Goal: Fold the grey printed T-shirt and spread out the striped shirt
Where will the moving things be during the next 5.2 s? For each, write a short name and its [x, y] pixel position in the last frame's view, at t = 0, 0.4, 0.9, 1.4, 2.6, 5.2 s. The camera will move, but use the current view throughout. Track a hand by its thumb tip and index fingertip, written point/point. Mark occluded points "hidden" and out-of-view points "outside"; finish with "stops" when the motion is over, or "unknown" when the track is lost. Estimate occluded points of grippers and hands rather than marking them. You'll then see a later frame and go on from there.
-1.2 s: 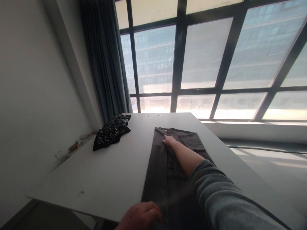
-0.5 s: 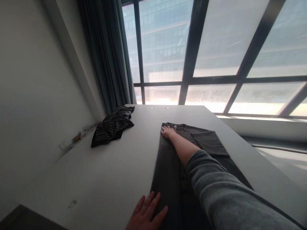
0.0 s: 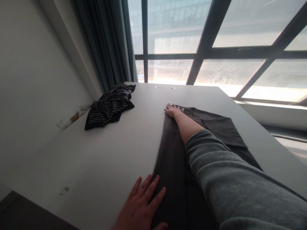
grey printed T-shirt: [183, 153] [190, 160] [200, 160] [202, 164] [223, 191] [193, 166]
left hand: [163, 228]/[166, 190] outside/[161, 200] outside/[155, 207] outside/[159, 220] outside outside
right hand: [164, 109]/[167, 105] [165, 110]/[167, 106] [155, 143]/[162, 131] [154, 144]/[160, 134] outside unknown

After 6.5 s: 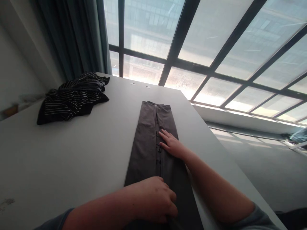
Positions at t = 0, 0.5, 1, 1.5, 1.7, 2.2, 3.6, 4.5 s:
left hand: [164, 220]/[165, 214] outside/[171, 221] [177, 225]/[173, 209] [173, 223]/[180, 203] outside/[184, 208] outside/[184, 208] [162, 170]/[164, 160] [163, 177]/[170, 165]
right hand: [159, 142]/[158, 132] [162, 147]/[159, 146] [158, 147]/[156, 138] [159, 135]/[157, 127] [159, 127]/[156, 121] [158, 119]/[156, 114] [165, 226]/[160, 192] [164, 129]/[163, 122]

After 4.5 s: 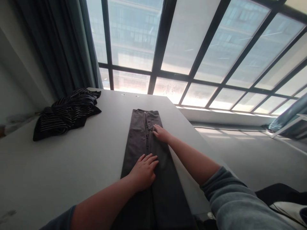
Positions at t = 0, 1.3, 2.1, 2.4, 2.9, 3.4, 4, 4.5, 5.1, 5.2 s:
grey printed T-shirt: [149, 148] [148, 145] [152, 155] [150, 155] [150, 156] [153, 156] [150, 139] [148, 137] stops
left hand: [154, 173]/[160, 163] [158, 169]/[157, 156] [152, 165]/[149, 151] [141, 203]/[149, 178] [115, 228]/[128, 220] [121, 202]/[128, 196] [131, 140]/[130, 139] [129, 140]/[127, 141] [143, 138]/[142, 136] [145, 140]/[144, 138]
right hand: [153, 133]/[153, 126] [154, 140]/[152, 132] [170, 189]/[163, 173] [180, 205]/[170, 189] [192, 214]/[177, 208] [191, 202]/[180, 195] [167, 142]/[166, 142] [167, 142]/[167, 142] [154, 138]/[154, 138] [151, 140]/[151, 138]

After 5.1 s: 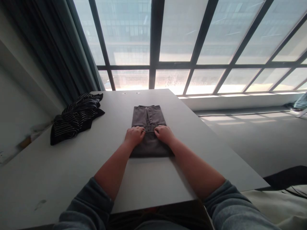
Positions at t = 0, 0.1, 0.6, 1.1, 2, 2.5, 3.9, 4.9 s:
grey printed T-shirt: [149, 130] [149, 130] [149, 131] [149, 131] [149, 130] [150, 130] [153, 152] [154, 150]
left hand: [144, 133]/[143, 131] [147, 135]/[146, 132] [144, 133]/[145, 134] [141, 130]/[141, 131] [140, 156]/[140, 153] [128, 156]/[134, 155] [136, 118]/[135, 116] [135, 117]/[132, 110]
right hand: [155, 132]/[156, 132] [153, 133]/[152, 132] [154, 134]/[152, 134] [155, 131]/[156, 132] [163, 152]/[162, 147] [177, 155]/[170, 153] [159, 116]/[157, 115] [163, 113]/[165, 110]

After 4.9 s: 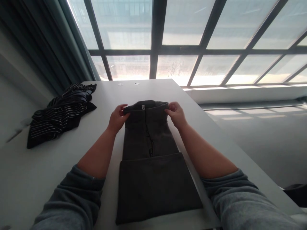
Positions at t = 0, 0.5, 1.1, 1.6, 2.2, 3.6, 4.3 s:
grey printed T-shirt: [152, 157] [154, 164] [154, 163] [154, 162] [153, 163] [153, 162] [158, 165]
left hand: [130, 114]/[126, 106] [125, 140]/[129, 138] [128, 137]/[133, 136] [146, 133]/[143, 124] [135, 130]/[134, 122] [141, 139]/[141, 135] [158, 161]/[161, 152]
right hand: [165, 110]/[168, 106] [173, 137]/[167, 135] [176, 135]/[167, 133] [158, 134]/[158, 124] [159, 133]/[160, 123] [161, 135]/[160, 125] [161, 135]/[160, 125]

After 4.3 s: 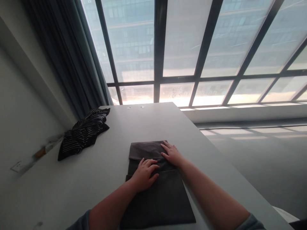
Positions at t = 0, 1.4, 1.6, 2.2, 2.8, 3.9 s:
grey printed T-shirt: [158, 180] [154, 172] [153, 173] stops
left hand: [157, 175]/[160, 168] [149, 220]/[152, 228] [148, 220]/outside outside/[166, 226] outside/[166, 226] outside/[168, 227]

